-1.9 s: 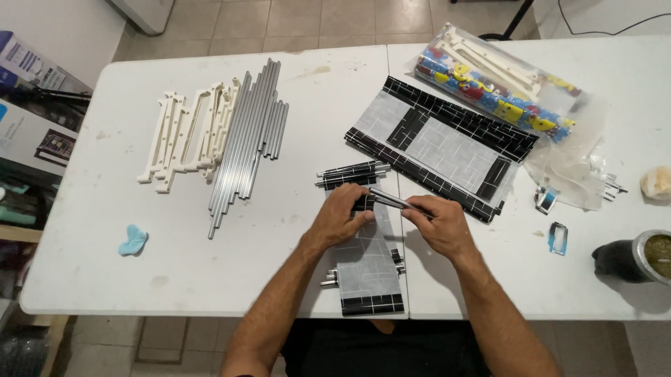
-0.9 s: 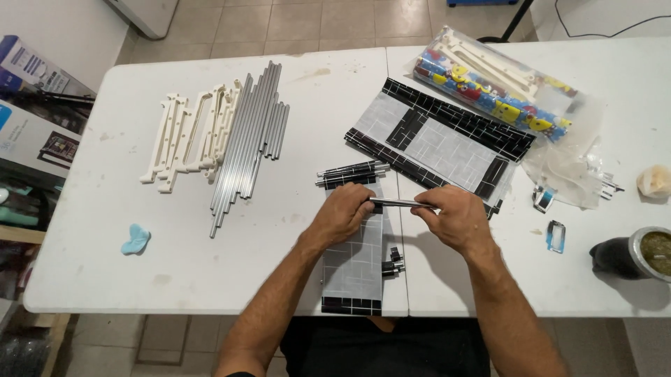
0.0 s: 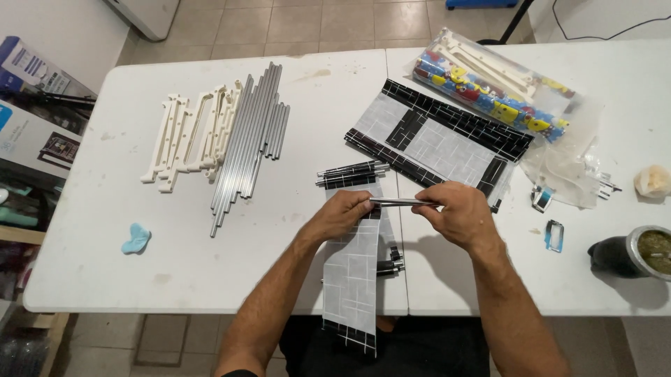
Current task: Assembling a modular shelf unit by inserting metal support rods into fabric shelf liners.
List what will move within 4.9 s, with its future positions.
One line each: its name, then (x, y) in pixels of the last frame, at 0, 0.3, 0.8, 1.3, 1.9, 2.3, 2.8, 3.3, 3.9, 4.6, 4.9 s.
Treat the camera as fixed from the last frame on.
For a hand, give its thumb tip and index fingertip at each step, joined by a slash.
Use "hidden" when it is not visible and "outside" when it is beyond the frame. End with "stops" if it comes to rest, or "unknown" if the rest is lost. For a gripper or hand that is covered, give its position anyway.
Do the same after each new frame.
small grey fabric liner with black ends: (350, 274) (366, 267) (382, 256) (384, 257) (381, 256) (383, 257) (386, 260) (382, 263) (375, 254) (355, 228) (355, 228)
short metal rod: (404, 203) (411, 196) (407, 199) (407, 200) (407, 202) (404, 205) (400, 208) (391, 211) (399, 204) (354, 183) (354, 183)
short metal rod: (405, 200) (413, 192) (410, 195) (410, 196) (409, 199) (408, 202) (406, 206) (395, 208) (429, 185) (426, 206) (426, 210)
left hand: (370, 203)/(369, 216) (371, 193)/(374, 208) (372, 191)/(375, 209) (374, 192)/(375, 210) (380, 196)/(387, 203) (381, 198)/(387, 209) (388, 210)/(394, 206) (388, 213)/(391, 210) (401, 208)/(393, 207) (320, 141)/(315, 134) (379, 277)/(376, 256)
right hand: (415, 206)/(417, 200) (421, 199)/(424, 191) (415, 203)/(417, 194) (414, 204)/(415, 196) (416, 206)/(417, 199) (417, 206)/(420, 199) (422, 212)/(424, 206) (411, 215)/(415, 213) (422, 200)/(416, 195) (419, 215)/(415, 222) (432, 216)/(420, 216)

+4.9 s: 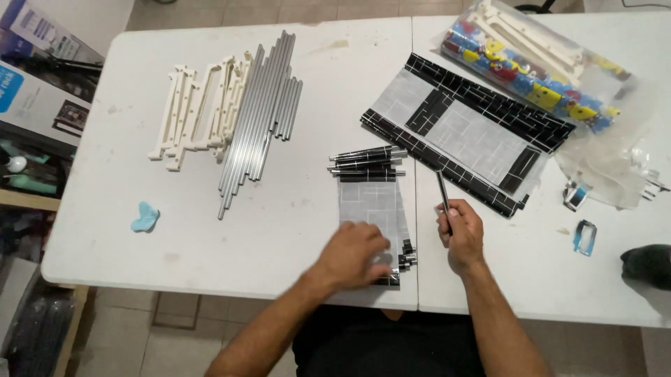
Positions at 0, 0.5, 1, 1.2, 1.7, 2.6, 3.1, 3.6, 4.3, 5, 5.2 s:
short metal rod: (446, 203) (429, 269) (427, 267) (425, 263) (422, 268) (421, 267) (422, 272) (421, 273) (423, 268) (410, 259) (398, 262)
left hand: (390, 272)/(388, 250) (392, 275)/(388, 251) (387, 260)/(383, 244) (384, 255)/(383, 242) (385, 254)/(388, 243) (386, 255)/(388, 244) (386, 258)/(387, 247) (386, 258)/(387, 246) (387, 257)/(389, 247) (390, 258)/(384, 256) (402, 260)/(395, 259)
right hand: (452, 210)/(438, 208) (444, 280)/(439, 268) (437, 278)/(432, 266) (436, 275)/(429, 264) (431, 283)/(425, 272) (433, 282)/(426, 271) (433, 289)/(427, 277) (432, 289)/(425, 280) (439, 277)/(429, 266) (437, 256)/(425, 247) (420, 249)/(416, 234)

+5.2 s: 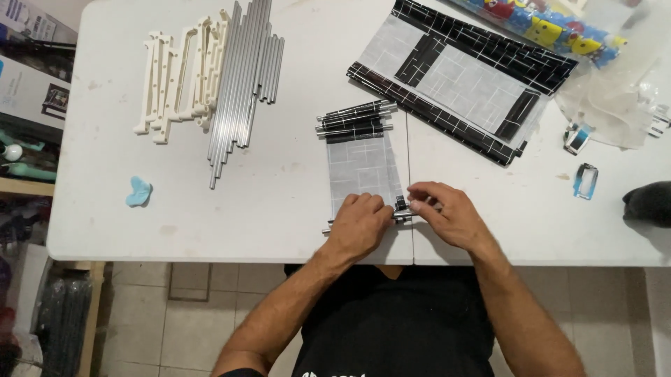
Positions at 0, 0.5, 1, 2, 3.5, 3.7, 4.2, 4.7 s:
small grey fabric liner with black ends: (359, 173) (358, 169) (353, 190) stops
small grey fabric liner with black ends: (467, 87) (467, 87) (467, 87) (467, 87) (466, 86) (435, 97) (372, 199) (371, 188)
short metal rod: (386, 216) (360, 224) stops
short metal rod: hidden hidden hidden (290, 74) (499, 202) (500, 200) (443, 156) (422, 150)
short metal rod: hidden hidden hidden (296, 71) (505, 203) (508, 198) (465, 156) (437, 149)
left hand: (393, 216)/(387, 216) (391, 224)/(389, 208) (279, 100)/(272, 95) (283, 103)/(282, 105) (432, 59)/(437, 56) (388, 61)/(396, 66) (364, 114)/(363, 130) (368, 124)/(363, 138)
right hand: (410, 203)/(406, 189) (409, 201)/(416, 177) (414, 210)/(423, 185) (415, 211)/(424, 188) (502, 192)/(488, 191) (499, 191)/(496, 192) (442, 158)/(440, 150) (428, 154)/(426, 150)

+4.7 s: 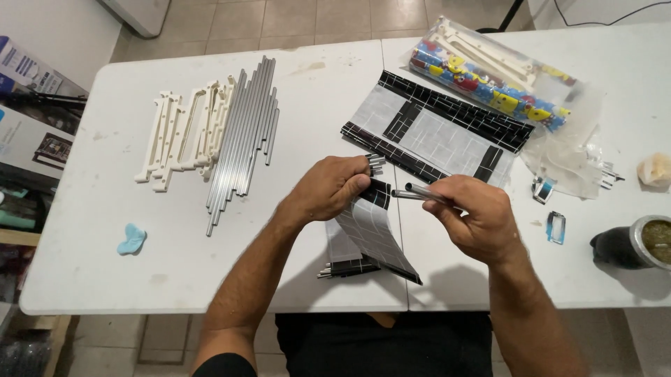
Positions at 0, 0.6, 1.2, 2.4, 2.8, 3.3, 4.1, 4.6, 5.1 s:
small grey fabric liner with black ends: (372, 230) (373, 229) (396, 209) (385, 223) (389, 230) (385, 214) (400, 208) (403, 205) (365, 208)
short metal rod: (419, 196) (423, 197) (422, 186) (431, 186) (433, 181) (430, 183) (424, 181) (383, 176) (349, 150)
short metal rod: (432, 195) (429, 196) (429, 192) (434, 202) (432, 204) (437, 204) (431, 201) (440, 188) (420, 236)
left hand: (371, 173)/(364, 185) (372, 176)/(365, 187) (379, 181)/(376, 181) (403, 189)/(404, 194) (408, 182)/(404, 190) (417, 186)/(395, 184) (421, 182)/(420, 175) (416, 177)/(420, 172) (373, 154)/(377, 147)
right hand: (424, 199)/(422, 196) (427, 197)/(424, 196) (438, 188)/(438, 193) (441, 181)/(441, 187) (448, 176)/(450, 179) (453, 185)/(452, 181) (437, 188)/(436, 179) (424, 176)/(422, 160) (395, 252)/(398, 226)

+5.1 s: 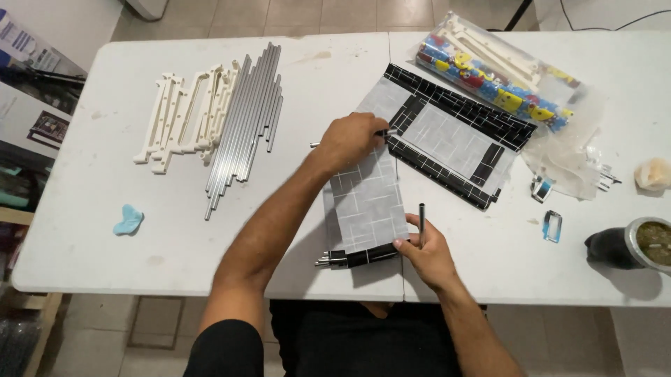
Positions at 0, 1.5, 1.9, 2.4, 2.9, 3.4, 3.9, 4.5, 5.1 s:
small grey fabric liner with black ends: (368, 197) (360, 201) (360, 201) (362, 201) (358, 205) (363, 222) stops
short metal rod: (354, 138) (353, 168) (353, 168) (353, 168) (353, 168) (353, 168) (353, 168) hidden hidden
short metal rod: (421, 226) (417, 248) (415, 246) (395, 245) (354, 255) (357, 261) stops
pair of short metal rods: hidden hidden hidden hidden hidden (277, 117) (285, 114) (401, 153) (488, 232)
left hand: (379, 143)/(383, 136) (369, 251)/(376, 238) (372, 251)/(376, 239) (388, 248)/(386, 245) (386, 251)/(386, 246) (288, 146)/(282, 137) (286, 133)/(273, 134) (390, 173)/(388, 180) (411, 119)/(398, 109)
right hand: (395, 242)/(399, 216) (428, 252)/(420, 248) (426, 250)/(421, 246) (412, 244)/(408, 243) (395, 241)/(387, 212) (423, 241)/(428, 220) (421, 241)/(425, 219) (423, 213)/(426, 190) (481, 226)/(465, 224)

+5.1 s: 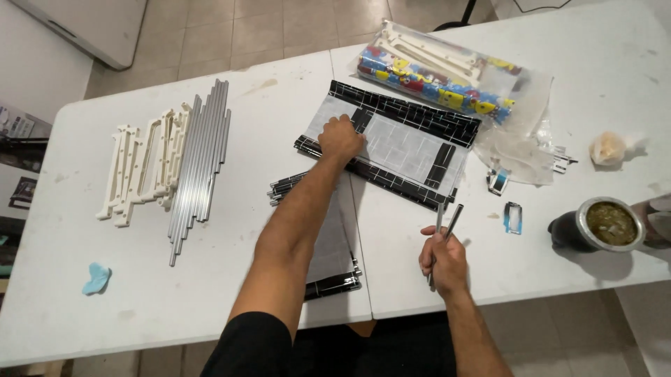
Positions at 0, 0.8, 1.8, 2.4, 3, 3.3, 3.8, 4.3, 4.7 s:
small grey fabric liner with black ends: (397, 147) (325, 218) (321, 228) (320, 257) (319, 259) (318, 258) (318, 259) (332, 253) (329, 246)
pair of short metal rods: (442, 239) (440, 236) (380, 220) (365, 213) (364, 217) (365, 216) (364, 217) (363, 216) (359, 214)
left hand: (360, 135)/(347, 126) (285, 174)/(311, 168) (320, 202)/(324, 203) (327, 213)/(326, 205) (325, 213)/(320, 210) (322, 210)/(318, 211) (327, 210)/(322, 213) (331, 216)/(339, 217) (339, 211)/(339, 204)
right hand: (438, 232)/(424, 233) (435, 231)/(421, 227) (387, 229)/(379, 219) (376, 211)/(366, 208) (377, 214)/(366, 209) (377, 214)/(367, 210) (378, 210)/(368, 208) (380, 211)/(373, 207) (381, 205)/(376, 207)

